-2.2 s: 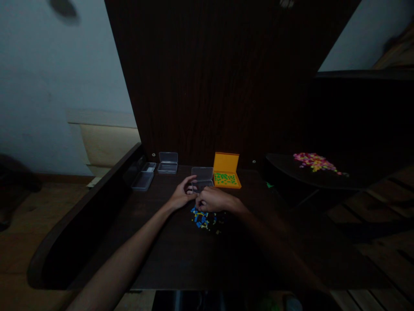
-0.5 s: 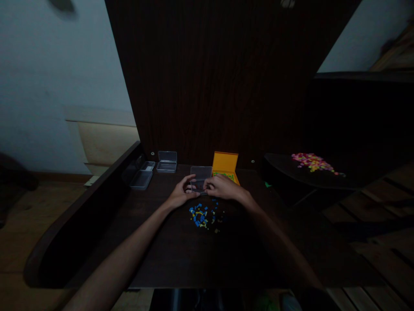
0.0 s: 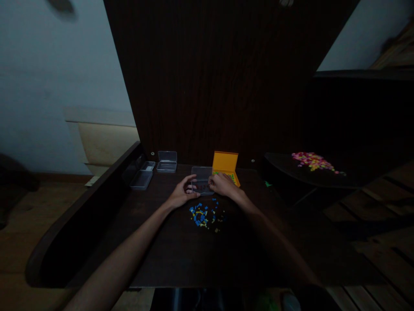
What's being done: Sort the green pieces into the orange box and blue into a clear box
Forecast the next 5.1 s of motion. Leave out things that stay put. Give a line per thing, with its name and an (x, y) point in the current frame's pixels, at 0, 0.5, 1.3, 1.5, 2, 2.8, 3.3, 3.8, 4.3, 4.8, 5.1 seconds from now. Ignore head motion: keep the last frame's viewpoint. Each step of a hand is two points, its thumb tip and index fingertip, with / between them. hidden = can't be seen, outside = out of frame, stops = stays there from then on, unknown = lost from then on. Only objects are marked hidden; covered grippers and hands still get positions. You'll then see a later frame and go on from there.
right hand: (212, 185)/(210, 185) (217, 191)/(215, 191) (217, 208)/(210, 205) (216, 208)/(212, 207) (215, 209)/(210, 207) (214, 208)/(209, 208) (214, 209)/(211, 207) (212, 209)/(211, 206) (213, 208)/(210, 206) (211, 206)/(208, 204) (211, 205)/(209, 204)

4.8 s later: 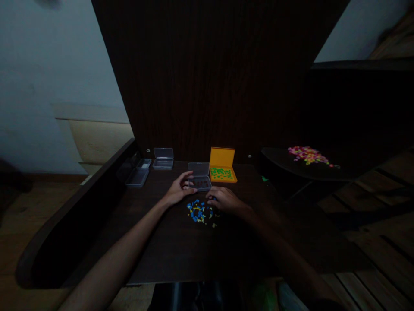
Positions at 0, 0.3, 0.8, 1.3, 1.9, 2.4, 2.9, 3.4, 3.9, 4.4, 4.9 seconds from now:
small dark brown piece: hidden hidden hidden hidden hidden hidden hidden hidden (207, 198) (204, 183) (203, 183)
right hand: (208, 202)/(205, 199) (208, 201)/(206, 200) (208, 200)/(207, 201) (209, 200)/(208, 200) (210, 201)/(206, 199) (208, 200)/(205, 200) (209, 200)/(206, 201) (207, 199)/(204, 197) (208, 200)/(208, 198) (206, 185)/(205, 185) (206, 185)/(202, 185)

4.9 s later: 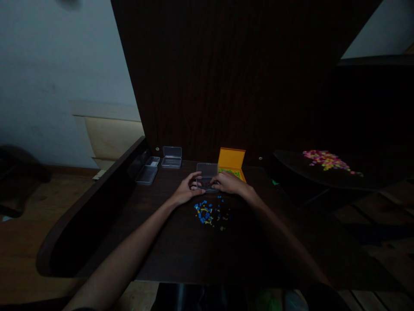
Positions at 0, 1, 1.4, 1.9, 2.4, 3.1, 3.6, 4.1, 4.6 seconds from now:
small dark brown piece: hidden hidden hidden hidden hidden (218, 202) (217, 201) (211, 184) (199, 183)
right hand: (214, 186)/(210, 186) (216, 183)/(211, 183) (224, 197)/(220, 197) (223, 205)/(218, 203) (225, 205)/(220, 205) (222, 205)/(215, 205) (222, 204)/(215, 205) (214, 186)/(209, 187) (201, 185)/(197, 186)

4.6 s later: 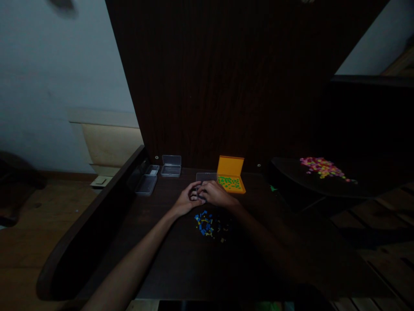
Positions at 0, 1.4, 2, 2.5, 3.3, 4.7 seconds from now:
right hand: (201, 194)/(197, 195) (209, 189)/(203, 190) (236, 211)/(229, 211) (236, 222)/(227, 211) (236, 218)/(232, 214) (235, 209)/(231, 205)

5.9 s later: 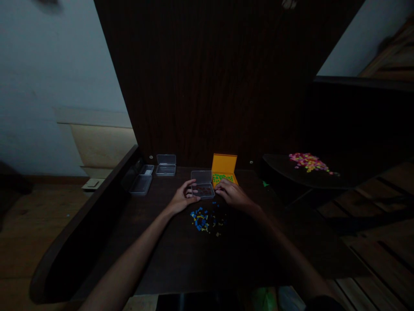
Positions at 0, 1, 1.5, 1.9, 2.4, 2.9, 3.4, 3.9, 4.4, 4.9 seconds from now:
small dark brown piece: (215, 190) (198, 192) (198, 192) (198, 192) (197, 191) (200, 188) hidden hidden hidden hidden
right hand: (218, 191)/(215, 192) (201, 195)/(196, 195) (200, 196)/(198, 194) (200, 195)/(198, 194) (200, 198)/(199, 193) (203, 190)/(198, 188) (207, 190)/(200, 191) (219, 191)/(213, 192) (224, 214)/(220, 208) (228, 212)/(225, 210)

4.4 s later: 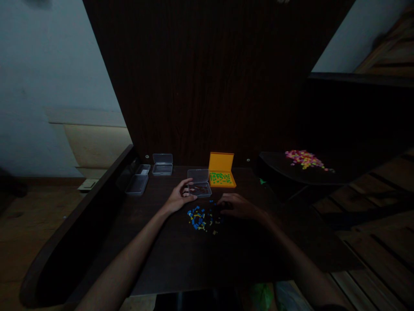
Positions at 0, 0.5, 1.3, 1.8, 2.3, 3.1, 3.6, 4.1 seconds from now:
right hand: (221, 212)/(217, 206) (225, 210)/(222, 208) (221, 206)/(221, 208) (221, 209)/(222, 210) (222, 203)/(220, 205) (224, 211)/(224, 211) (225, 210)/(224, 212) (225, 212)/(217, 208)

